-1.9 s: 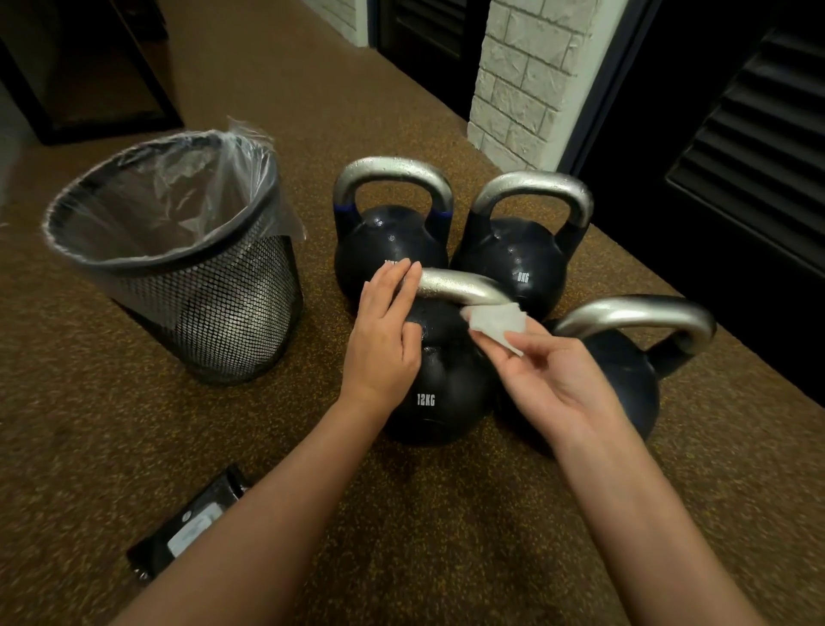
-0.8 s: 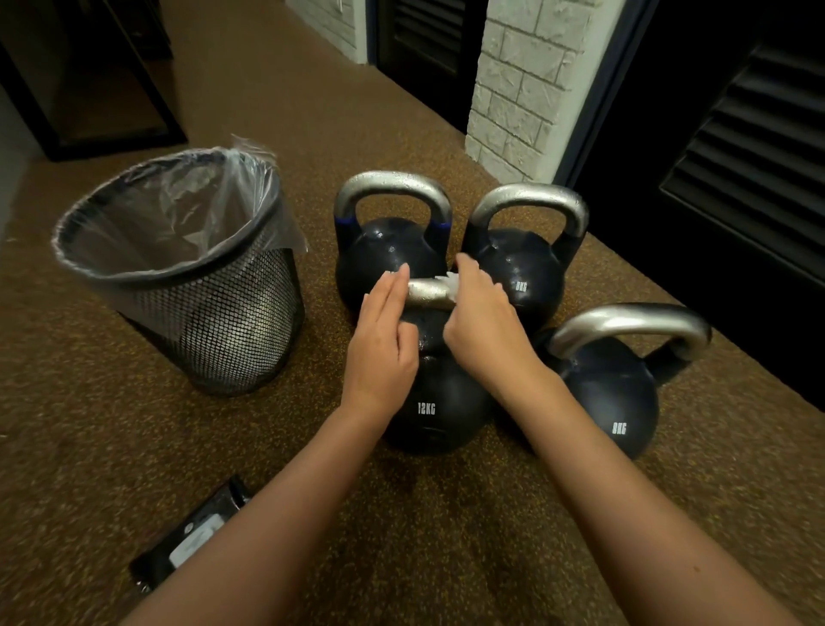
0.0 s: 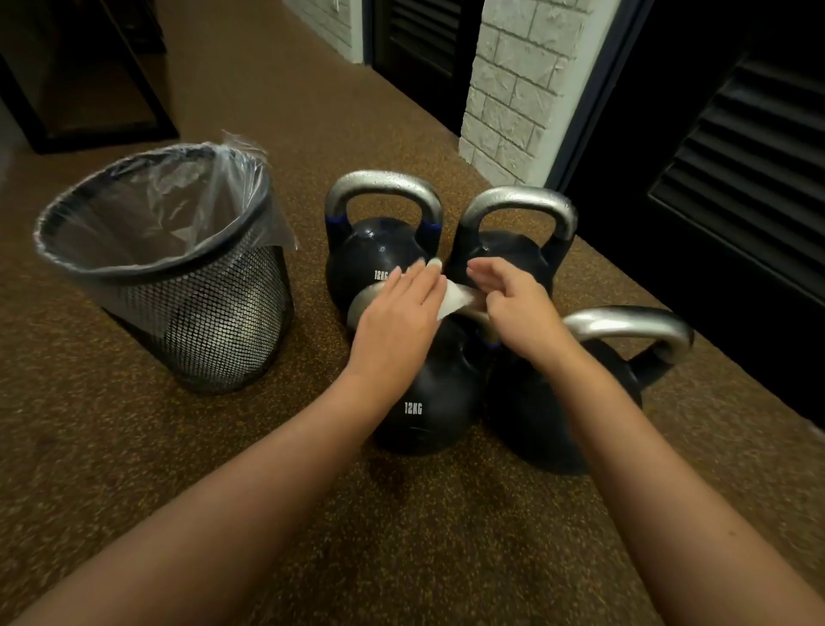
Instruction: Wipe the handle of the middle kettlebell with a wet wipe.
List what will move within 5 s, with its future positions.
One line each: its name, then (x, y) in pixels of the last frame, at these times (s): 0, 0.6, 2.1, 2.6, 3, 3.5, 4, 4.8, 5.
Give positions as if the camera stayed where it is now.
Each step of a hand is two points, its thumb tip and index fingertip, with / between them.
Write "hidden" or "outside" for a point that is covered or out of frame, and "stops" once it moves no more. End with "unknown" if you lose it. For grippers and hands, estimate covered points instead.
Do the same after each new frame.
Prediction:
white wet wipe: (451, 297) (409, 282) (411, 288) (401, 291) (387, 291) (419, 281) (398, 271) (416, 280) (389, 286)
left hand: (426, 318)/(435, 277) (394, 298)/(398, 271) (400, 315)/(410, 287) (391, 336)/(403, 304) (380, 335)/(393, 306) (415, 279)/(422, 275) (407, 264)/(407, 289) (403, 293)/(414, 280) (381, 311)/(387, 278)
right hand: (493, 299)/(465, 263) (483, 302)/(468, 257) (457, 309)/(454, 267) (460, 312)/(454, 267) (459, 315)/(456, 265) (456, 319)/(453, 273) (448, 325)/(451, 274) stops

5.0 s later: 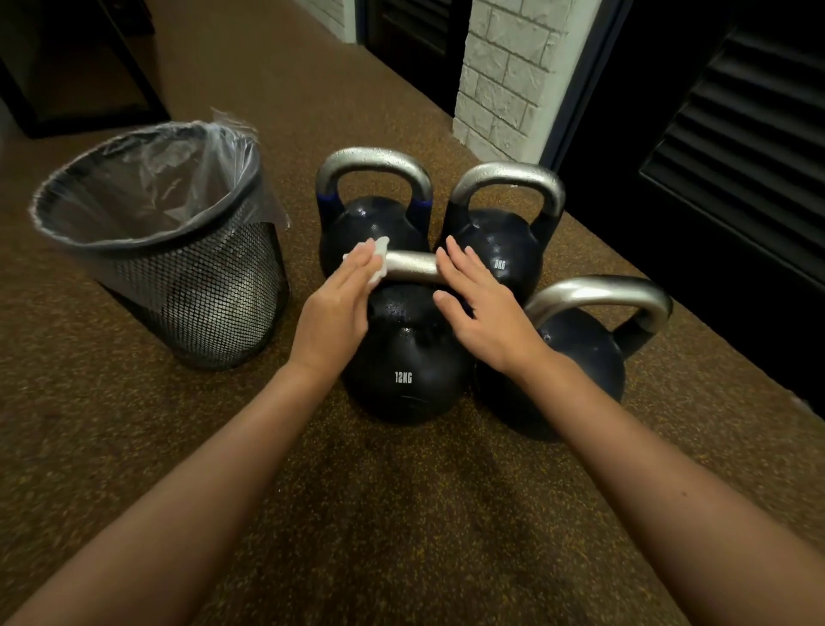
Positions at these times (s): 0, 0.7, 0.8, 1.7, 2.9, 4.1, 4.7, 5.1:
white wet wipe: (378, 258) (382, 263) (368, 265) (399, 251) (354, 322) (384, 293) (376, 251) (371, 258)
left hand: (370, 282)/(376, 251) (379, 310)/(389, 277) (369, 311)/(379, 277) (383, 259)/(395, 241) (342, 310)/(350, 305) (368, 288)/(379, 289) (365, 262)/(373, 243) (365, 263)/(372, 241)

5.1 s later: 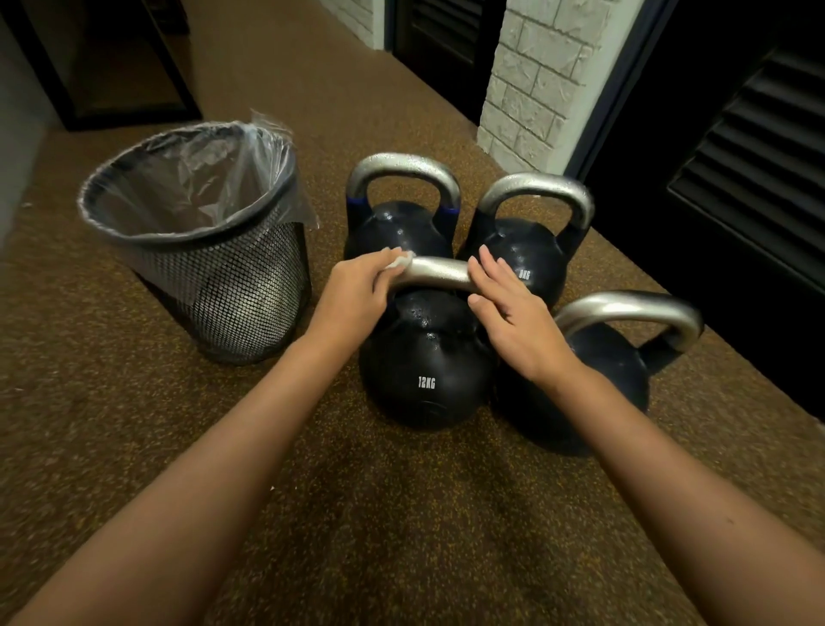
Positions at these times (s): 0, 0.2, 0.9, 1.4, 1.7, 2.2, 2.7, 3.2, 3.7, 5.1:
white wet wipe: (402, 262) (387, 259) (415, 257) (392, 261) (381, 268) (377, 275) (379, 292) (377, 292) (370, 283) (372, 296)
left hand: (397, 267)/(404, 246) (382, 262)/(385, 272) (403, 266)/(412, 247) (385, 281)/(395, 254) (372, 272)/(385, 270) (375, 307)/(377, 265) (388, 329)/(393, 289) (386, 324)/(392, 291) (370, 302)/(375, 275) (366, 301)/(367, 285)

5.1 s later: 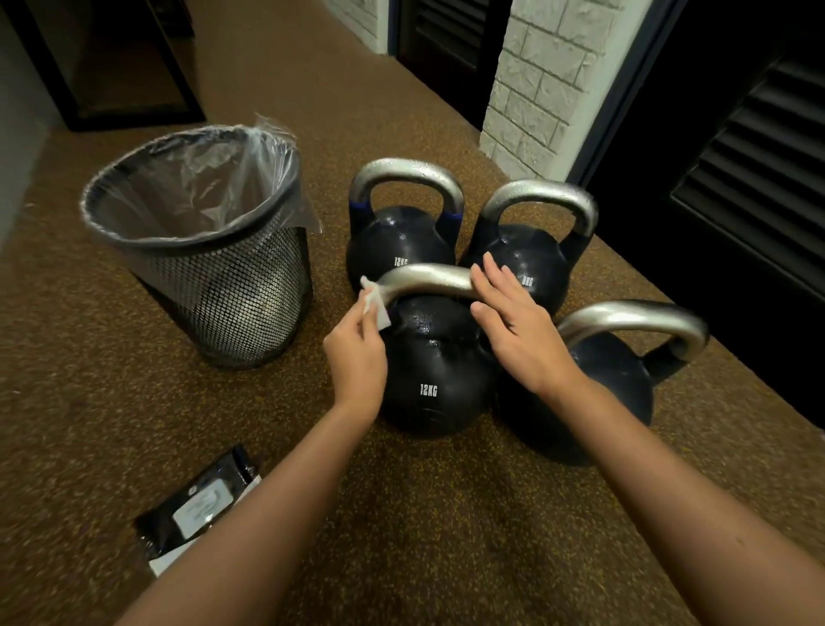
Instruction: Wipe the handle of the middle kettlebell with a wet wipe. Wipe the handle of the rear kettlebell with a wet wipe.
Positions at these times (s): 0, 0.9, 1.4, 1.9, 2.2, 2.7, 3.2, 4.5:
white wet wipe: (375, 303) (388, 304) (437, 264) (455, 219) (549, 193) (589, 194) (593, 211) (598, 206)
left hand: (368, 308)/(370, 291) (379, 295)/(383, 304) (418, 243)/(432, 244) (450, 179)/(440, 182) (514, 150)/(505, 162) (548, 185)/(548, 171) (547, 182)/(544, 176) (545, 185)/(541, 183)
right hand: (473, 302)/(470, 261) (474, 301)/(471, 260) (496, 231)/(468, 235) (460, 208)/(457, 211) (552, 186)/(556, 180) (605, 203)/(595, 188) (599, 228)/(578, 211) (564, 216)/(579, 218)

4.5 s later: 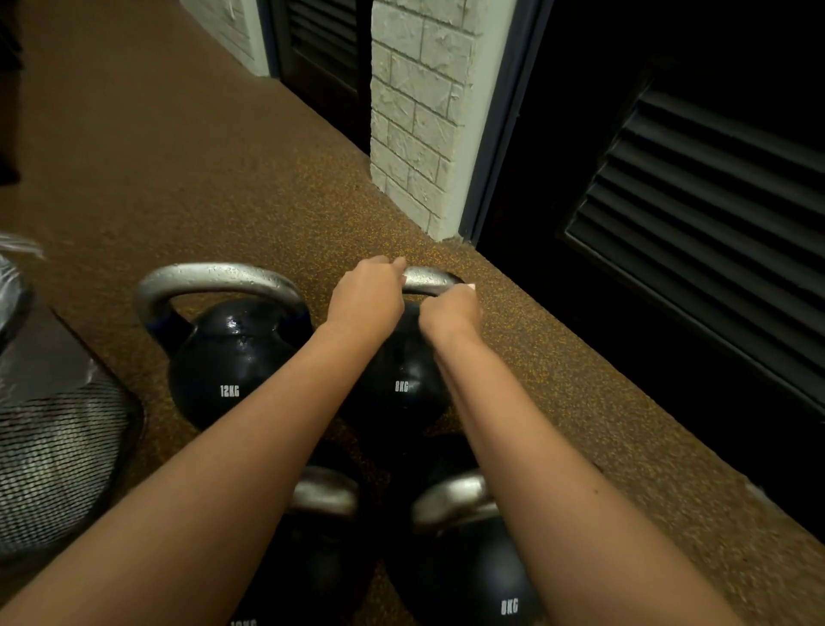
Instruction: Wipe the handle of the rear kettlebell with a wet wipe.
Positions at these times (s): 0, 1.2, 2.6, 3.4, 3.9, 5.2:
white wet wipe: (469, 287) (476, 299) (464, 283) (469, 287) (463, 278) (456, 275)
right hand: (429, 306)/(453, 299) (484, 291)/(485, 281) (460, 344)/(460, 283) (456, 327)/(461, 277) (469, 297)/(446, 279) (465, 309)/(454, 260)

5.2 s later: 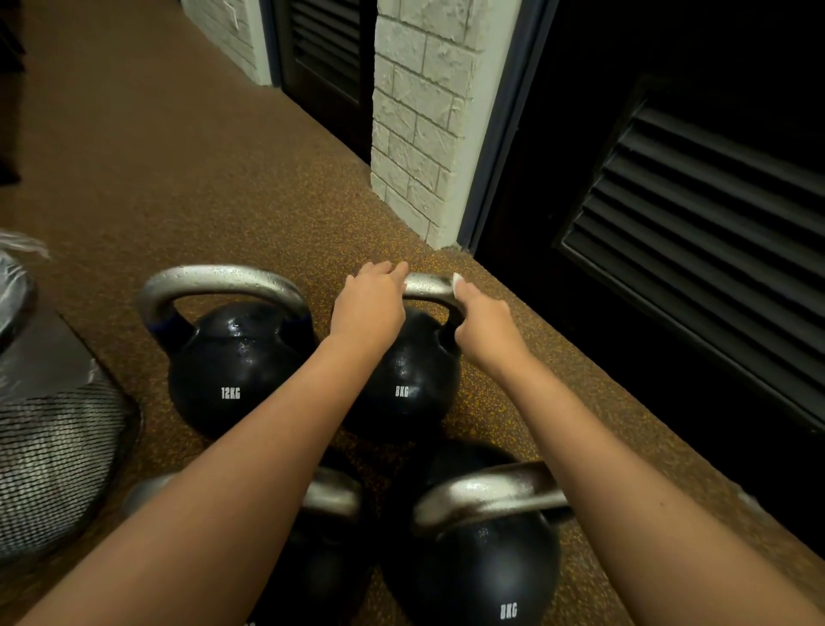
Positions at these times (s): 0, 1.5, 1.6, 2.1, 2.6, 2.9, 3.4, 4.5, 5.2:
white wet wipe: (458, 281) (448, 304) (448, 305) (452, 314) (470, 292) (449, 275) (428, 271) (432, 274) (426, 277)
left hand: (391, 282)/(400, 256) (388, 285)/(401, 254) (389, 284)/(400, 258) (389, 283)/(400, 258) (389, 286)/(400, 256) (373, 284)/(384, 252) (353, 307)/(371, 264) stops
right hand: (466, 314)/(456, 267) (433, 302)/(442, 327) (436, 302)/(444, 326) (443, 313)/(456, 333) (464, 312)/(465, 290) (464, 307)/(447, 272) (445, 301)/(427, 267) (448, 337)/(423, 272) (454, 340)/(418, 275)

